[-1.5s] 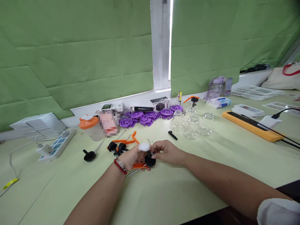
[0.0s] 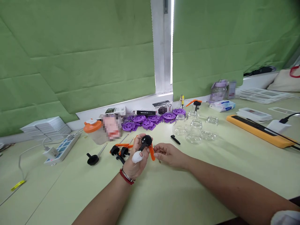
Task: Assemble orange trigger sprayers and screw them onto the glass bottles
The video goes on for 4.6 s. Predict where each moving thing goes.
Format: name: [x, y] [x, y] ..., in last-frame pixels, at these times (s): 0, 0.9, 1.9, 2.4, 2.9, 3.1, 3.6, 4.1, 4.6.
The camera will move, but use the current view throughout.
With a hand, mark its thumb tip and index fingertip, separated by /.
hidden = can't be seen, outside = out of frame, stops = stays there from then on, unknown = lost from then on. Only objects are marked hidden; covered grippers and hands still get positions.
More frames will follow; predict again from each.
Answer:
black sprayer with orange trigger: [147, 142] [121, 139] [127, 144] stops
black sprayer head with tube: [93, 160] [93, 160] [93, 160] [86, 160] [78, 160] [80, 159] [105, 165] [137, 171] [160, 167]
orange trigger lever: [137, 141] [137, 141] [137, 141] [137, 141] [137, 141] [137, 141] [138, 139] [157, 131] [167, 141]
left hand: [143, 152]/[146, 136] [127, 137]/[123, 136] [101, 149]/[100, 147] [97, 157]/[99, 156] [104, 140]/[103, 141] [106, 139]/[103, 136] [111, 140]/[112, 140] [145, 147]/[143, 152] [147, 146]/[150, 154]
right hand: [154, 155]/[153, 153] [160, 145]/[156, 134] [155, 156]/[149, 151] [144, 153]/[141, 153] [146, 152]/[140, 147] [147, 149]/[139, 146] [146, 148]/[140, 145] [161, 135]/[157, 132] [164, 143]/[159, 144]

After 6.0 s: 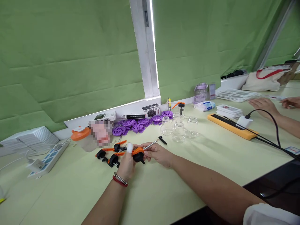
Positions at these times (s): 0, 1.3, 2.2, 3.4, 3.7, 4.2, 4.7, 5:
black sprayer head with tube: [138, 156] [128, 150] [132, 152] [144, 162] stops
orange trigger lever: [138, 150] [133, 143] [136, 146] [150, 158] [152, 157] [155, 163] [158, 168] [153, 159]
left hand: [133, 142]/[141, 147] [126, 142]/[128, 143] [129, 143]/[132, 144] [144, 149]/[147, 154] [144, 149]/[148, 153] [146, 149]/[148, 155] [150, 151]/[149, 154] [149, 153]/[149, 151]
right hand: [143, 153]/[139, 149] [145, 155]/[140, 154] [139, 178]/[140, 181] [148, 145]/[147, 145] [148, 146]/[147, 145] [147, 148]/[144, 147] [146, 145]/[147, 144] [150, 140]/[151, 139]

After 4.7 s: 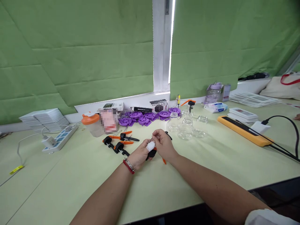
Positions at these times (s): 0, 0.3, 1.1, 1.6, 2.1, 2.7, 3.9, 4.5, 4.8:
black sprayer head with tube: [152, 153] [150, 153] [149, 151] [150, 151] [150, 151] [147, 149] [135, 138] stops
orange trigger lever: [163, 159] [159, 150] [158, 148] [156, 149] [156, 150] [145, 146] [139, 132] stops
left hand: [156, 142]/[154, 145] [154, 144]/[155, 143] [151, 143]/[152, 142] [150, 139]/[153, 146] [151, 139]/[151, 146] [146, 134]/[152, 141] [144, 136]/[139, 134] stops
right hand: [153, 136]/[153, 135] [157, 131]/[158, 131] [158, 133]/[158, 132] [154, 135]/[154, 134] [152, 140]/[150, 139] [148, 152]/[143, 146] [152, 141]/[147, 138] [152, 146]/[151, 147] [158, 136]/[158, 135]

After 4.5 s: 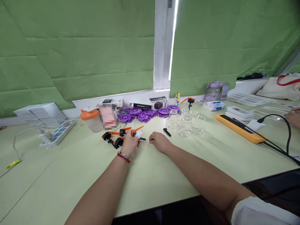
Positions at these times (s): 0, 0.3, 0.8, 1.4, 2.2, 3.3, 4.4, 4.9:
black sprayer head with tube: [135, 135] [134, 134] [133, 133] [134, 133] [136, 134] [135, 136] [139, 128] [143, 127]
orange trigger lever: [138, 129] [138, 128] [137, 127] [139, 125] [139, 126] [139, 128] [144, 129] hidden
black sprayer nozzle: [167, 132] [162, 132] [154, 133] [148, 138] [149, 139] [149, 140] [153, 142] [156, 142]
left hand: [144, 130]/[138, 131] [142, 131]/[137, 130] [141, 129]/[136, 130] [143, 130]/[138, 129] [145, 135]/[138, 129] [146, 141]/[139, 129] [152, 141]/[140, 123] [154, 151]/[143, 121]
right hand: [151, 142]/[150, 143] [157, 133]/[158, 131] [157, 135]/[155, 134] [153, 138]/[150, 141] [153, 141]/[150, 144] [153, 141]/[149, 145] [147, 141]/[141, 134] [150, 138]/[142, 136]

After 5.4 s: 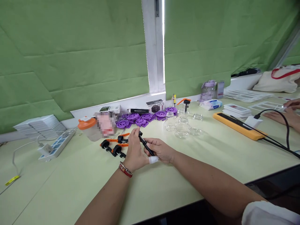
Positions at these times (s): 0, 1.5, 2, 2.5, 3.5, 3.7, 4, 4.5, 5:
black sprayer head with tube: [140, 134] [143, 144] [142, 144] [141, 147] [144, 150] stops
left hand: [153, 156]/[141, 127] [151, 158]/[145, 134] [150, 157]/[144, 134] [149, 157]/[145, 137] [151, 162]/[151, 142] stops
right hand: [146, 144]/[140, 143] [150, 148]/[151, 147] [150, 146]/[151, 146] [148, 149]/[146, 149] [148, 153]/[149, 156] [147, 154]/[149, 156] [147, 155]/[147, 157] [150, 153]/[150, 153] [152, 153]/[150, 153]

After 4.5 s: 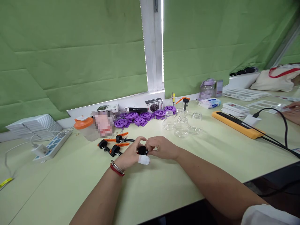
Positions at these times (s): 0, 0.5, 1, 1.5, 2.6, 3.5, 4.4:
black sprayer head with tube: [142, 150] [142, 151] [142, 151] [142, 151] [142, 149] [141, 149] [139, 142]
black sprayer nozzle: hidden hidden hidden hidden [146, 155] [145, 155] [143, 148]
left hand: [148, 162]/[148, 141] [148, 162]/[148, 142] [148, 163]/[149, 142] [149, 163]/[148, 142] [150, 162]/[149, 142] [149, 163]/[148, 141] [149, 153]/[142, 136]
right hand: [149, 153]/[149, 154] [150, 153]/[149, 154] [150, 152]/[150, 155] [151, 151]/[152, 154] [149, 151]/[147, 152] [148, 151]/[149, 155] [145, 144]/[147, 151]

